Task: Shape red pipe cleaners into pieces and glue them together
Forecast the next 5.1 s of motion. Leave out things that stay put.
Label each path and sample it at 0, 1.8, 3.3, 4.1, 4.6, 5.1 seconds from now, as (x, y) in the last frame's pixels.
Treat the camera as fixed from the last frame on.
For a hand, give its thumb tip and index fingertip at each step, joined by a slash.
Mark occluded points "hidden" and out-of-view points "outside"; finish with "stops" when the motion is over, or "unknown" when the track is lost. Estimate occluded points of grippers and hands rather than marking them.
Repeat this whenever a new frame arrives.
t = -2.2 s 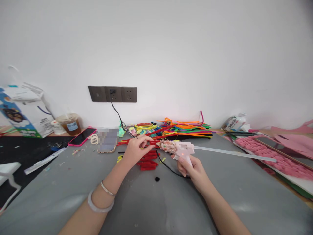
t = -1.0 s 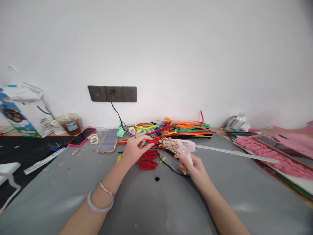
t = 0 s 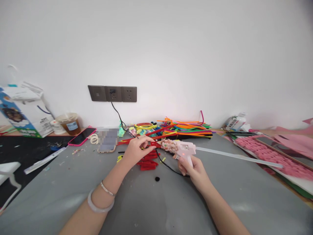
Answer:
pink hot glue gun: (181, 149) (215, 161) stops
short red pipe cleaner piece: (155, 144) (147, 137) (152, 142) stops
short red pipe cleaner piece: (148, 164) (148, 164) (159, 137) (156, 140) stops
left hand: (154, 146)/(154, 142) (147, 138)/(146, 137) (151, 143)/(150, 141) (153, 143)/(151, 141) stops
right hand: (179, 157)/(176, 162) (206, 159)/(216, 176) (163, 136)/(165, 137) (158, 140)/(159, 143) stops

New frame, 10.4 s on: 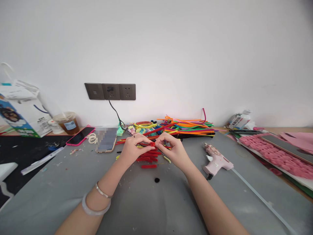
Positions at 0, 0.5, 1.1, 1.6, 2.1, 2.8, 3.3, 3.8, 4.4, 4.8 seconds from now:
left hand: (154, 146)/(152, 145) (155, 147)/(152, 144) (155, 147)/(152, 145) (155, 147)/(153, 145) (155, 146)/(152, 144) (152, 142)/(149, 139) (153, 144)/(151, 136) (151, 140)/(151, 137) (150, 139)/(151, 138) (149, 138)/(150, 136)

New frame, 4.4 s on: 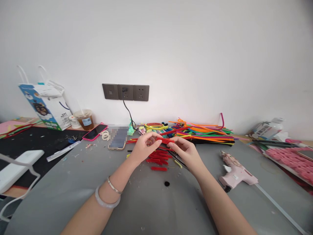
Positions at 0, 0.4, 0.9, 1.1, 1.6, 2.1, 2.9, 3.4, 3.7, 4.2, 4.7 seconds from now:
right hand: (168, 142)/(168, 145) (168, 143)/(170, 143) (169, 142)/(171, 139) (169, 143)/(171, 141) (169, 142)/(171, 141) (170, 141)/(171, 140) (170, 142)/(170, 140) stops

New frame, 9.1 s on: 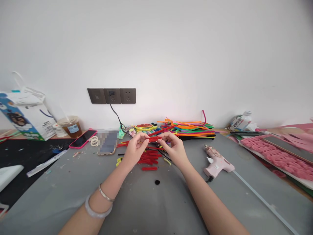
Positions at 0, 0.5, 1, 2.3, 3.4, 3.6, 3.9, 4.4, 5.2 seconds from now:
right hand: (159, 139)/(159, 139) (159, 139)/(159, 139) (159, 140)/(159, 139) (157, 143)/(157, 143) (158, 140)/(158, 138) (159, 139)/(158, 132) (159, 139)/(158, 137) (158, 140)/(157, 136) (161, 137)/(158, 139)

